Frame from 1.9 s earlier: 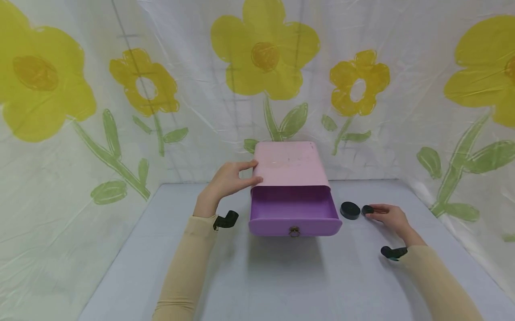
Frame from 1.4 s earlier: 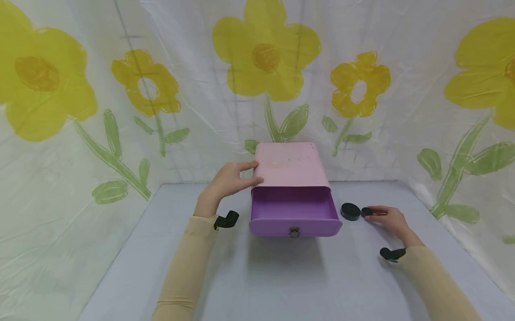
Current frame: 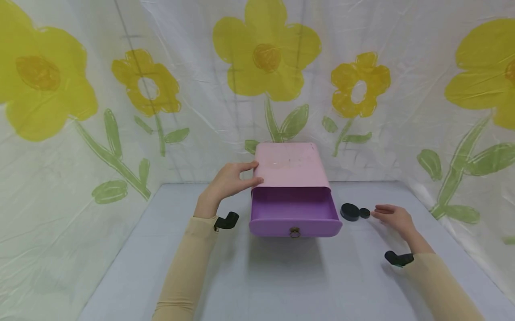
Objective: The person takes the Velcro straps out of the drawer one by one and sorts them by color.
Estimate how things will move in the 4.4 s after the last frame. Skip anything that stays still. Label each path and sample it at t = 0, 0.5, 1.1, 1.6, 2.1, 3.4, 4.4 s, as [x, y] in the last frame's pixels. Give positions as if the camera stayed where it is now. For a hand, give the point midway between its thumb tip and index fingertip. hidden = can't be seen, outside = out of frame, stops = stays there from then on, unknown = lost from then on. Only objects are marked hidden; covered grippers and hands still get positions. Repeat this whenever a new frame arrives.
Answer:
right hand: [371, 210] [369, 206] [358, 204] [351, 206] [338, 215] [298, 242] [292, 238]

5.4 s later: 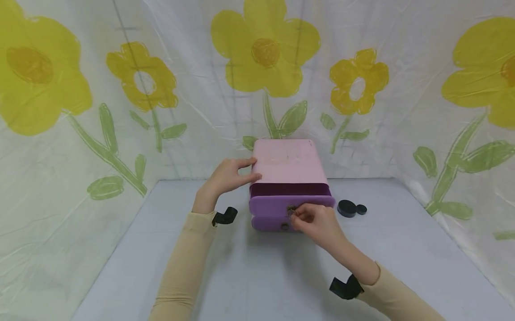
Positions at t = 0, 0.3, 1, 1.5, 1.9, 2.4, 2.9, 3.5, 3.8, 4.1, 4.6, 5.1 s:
purple drawer with ring pull: [291, 202] [291, 199] [289, 194] [288, 191] stops
right hand: [289, 220] [288, 215] [286, 208] [286, 204] [285, 201] [284, 201] [289, 207] [290, 215] [289, 218] [286, 218] stops

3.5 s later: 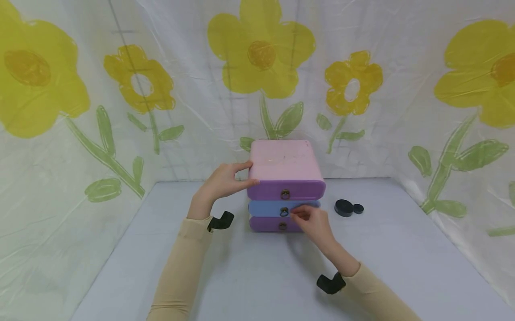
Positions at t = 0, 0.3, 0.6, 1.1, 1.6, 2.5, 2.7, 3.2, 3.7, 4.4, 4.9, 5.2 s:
blue drawer with ring pull: [283, 209] [283, 209] [283, 209] [283, 207] [284, 207] [284, 208] [284, 211] [285, 213] [286, 217] [287, 221] stops
right hand: [288, 215] [286, 217] [284, 218] [280, 219] [281, 219] [283, 220] [283, 224] [284, 229] [285, 235] [286, 242] [287, 247] [287, 249]

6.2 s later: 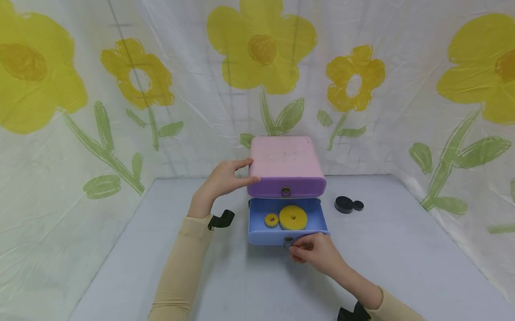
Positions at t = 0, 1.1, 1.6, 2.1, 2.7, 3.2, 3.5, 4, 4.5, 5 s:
right hand: [287, 252] [306, 235] [305, 215] [295, 215] [291, 217] stops

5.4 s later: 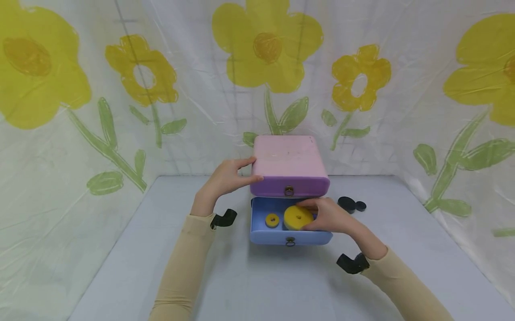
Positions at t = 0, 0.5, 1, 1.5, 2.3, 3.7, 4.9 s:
large yellow Velcro roll: [299, 218] [307, 215] [322, 213] [333, 214] [349, 215] [352, 224] [353, 221]
right hand: [295, 218] [304, 215] [319, 212] unknown

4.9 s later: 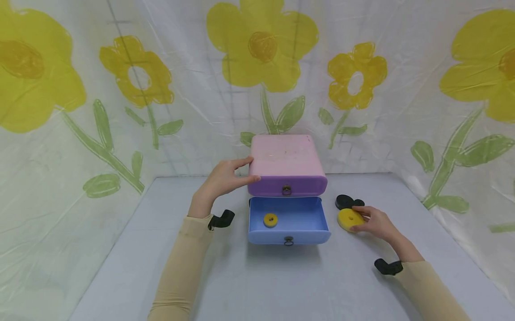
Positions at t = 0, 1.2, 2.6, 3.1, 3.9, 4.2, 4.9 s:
right hand: [347, 218] [348, 205] [310, 206] [290, 213] [273, 216] [269, 219] [268, 222]

